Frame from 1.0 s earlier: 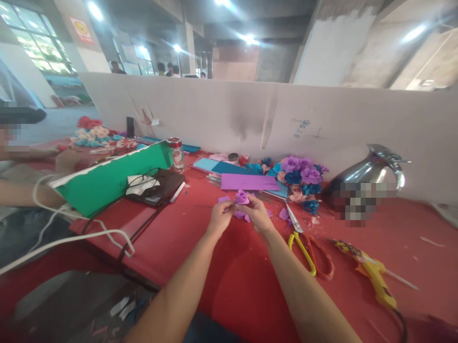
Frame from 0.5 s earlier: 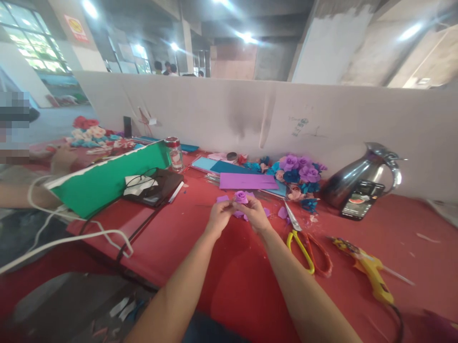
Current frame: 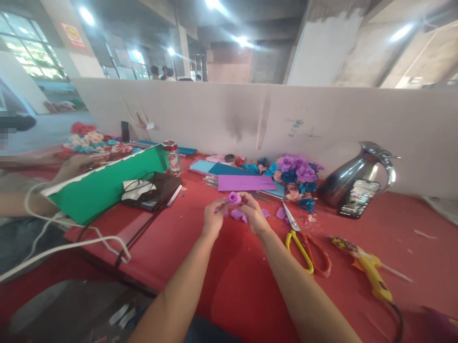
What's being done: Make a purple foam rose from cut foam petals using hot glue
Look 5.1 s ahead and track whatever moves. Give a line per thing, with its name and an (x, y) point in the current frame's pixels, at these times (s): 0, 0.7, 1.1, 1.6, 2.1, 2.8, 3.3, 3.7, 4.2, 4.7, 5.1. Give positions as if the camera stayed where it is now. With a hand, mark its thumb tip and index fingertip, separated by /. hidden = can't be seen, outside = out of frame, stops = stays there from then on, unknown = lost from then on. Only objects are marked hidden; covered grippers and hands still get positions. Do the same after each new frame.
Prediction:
purple foam rose: (234, 198) (233, 197) (226, 191) (229, 192) (229, 192) (231, 192) (232, 193) (232, 193) (232, 193) (233, 193) (230, 198)
right hand: (236, 207)/(235, 199) (243, 196)/(241, 196) (228, 205)/(228, 202) (230, 204)/(228, 206) stops

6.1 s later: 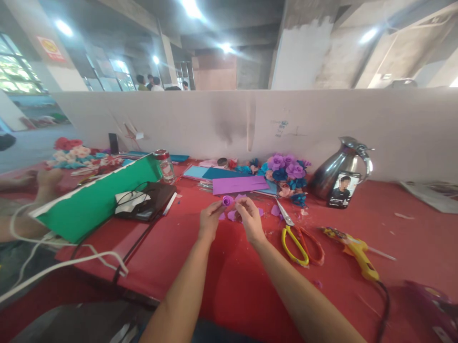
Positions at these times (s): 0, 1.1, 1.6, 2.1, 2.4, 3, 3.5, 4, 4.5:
purple foam rose: (228, 201) (233, 203) (229, 200) (229, 202) (232, 210) (229, 206) stops
left hand: (228, 207)/(226, 202) (234, 210)/(233, 207) (234, 211)/(231, 210) (234, 211)/(234, 206) (237, 215)/(236, 209) (233, 211)/(233, 205) (231, 211)/(232, 207) (229, 209)/(228, 206) (229, 207)/(226, 205)
right hand: (236, 204)/(237, 206) (238, 212)/(238, 213) (234, 213)/(231, 214) (235, 214)/(230, 215) (237, 214)/(230, 214) (239, 213)/(237, 209) (239, 211)/(238, 208) stops

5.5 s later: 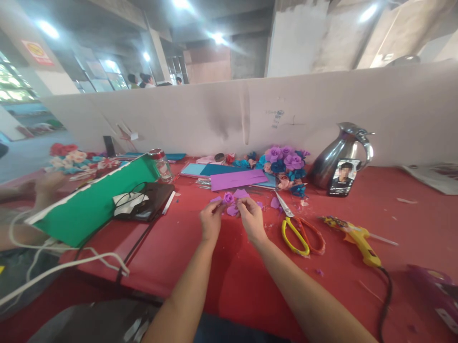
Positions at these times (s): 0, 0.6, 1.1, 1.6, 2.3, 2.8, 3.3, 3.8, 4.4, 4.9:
left hand: (226, 205)/(225, 201) (231, 207)/(231, 202) (229, 205)/(231, 203) (228, 203)/(231, 202) (231, 204)/(236, 200) (231, 205)/(231, 202) (232, 207)/(231, 204) stops

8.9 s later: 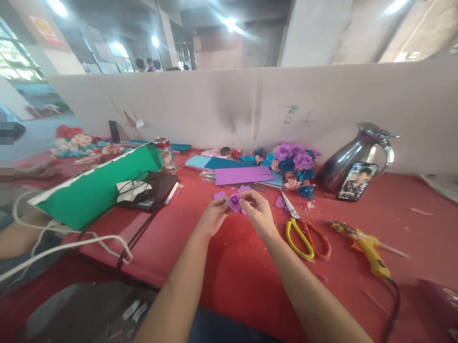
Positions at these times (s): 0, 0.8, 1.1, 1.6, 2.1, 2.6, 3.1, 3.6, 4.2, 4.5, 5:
purple foam rose: (235, 202) (237, 203) (238, 205) (239, 207) (239, 209) (239, 211) (238, 210) (240, 207) stops
left hand: (231, 203)/(231, 203) (232, 204)/(232, 207) (233, 204)/(231, 206) (234, 206)/(233, 209) (235, 209)/(235, 211) (236, 210)/(235, 212) (235, 208)/(236, 211) (235, 205)/(235, 210) (233, 204)/(233, 206) stops

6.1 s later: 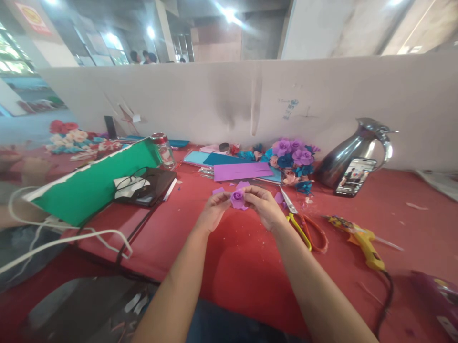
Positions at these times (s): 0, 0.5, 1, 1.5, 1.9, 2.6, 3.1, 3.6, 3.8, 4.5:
purple foam rose: (238, 198) (235, 198) (234, 202) (233, 199) (230, 200) (228, 200) (225, 199) (230, 198) (232, 197) (234, 198)
right hand: (242, 196)/(240, 196) (240, 196)/(242, 199) (241, 195)/(242, 203) (242, 196)/(242, 202) (239, 200)/(241, 206) (234, 204)/(232, 198) (234, 203)/(231, 196) (237, 200)/(234, 196) (239, 201)/(235, 196) (242, 198)/(236, 197)

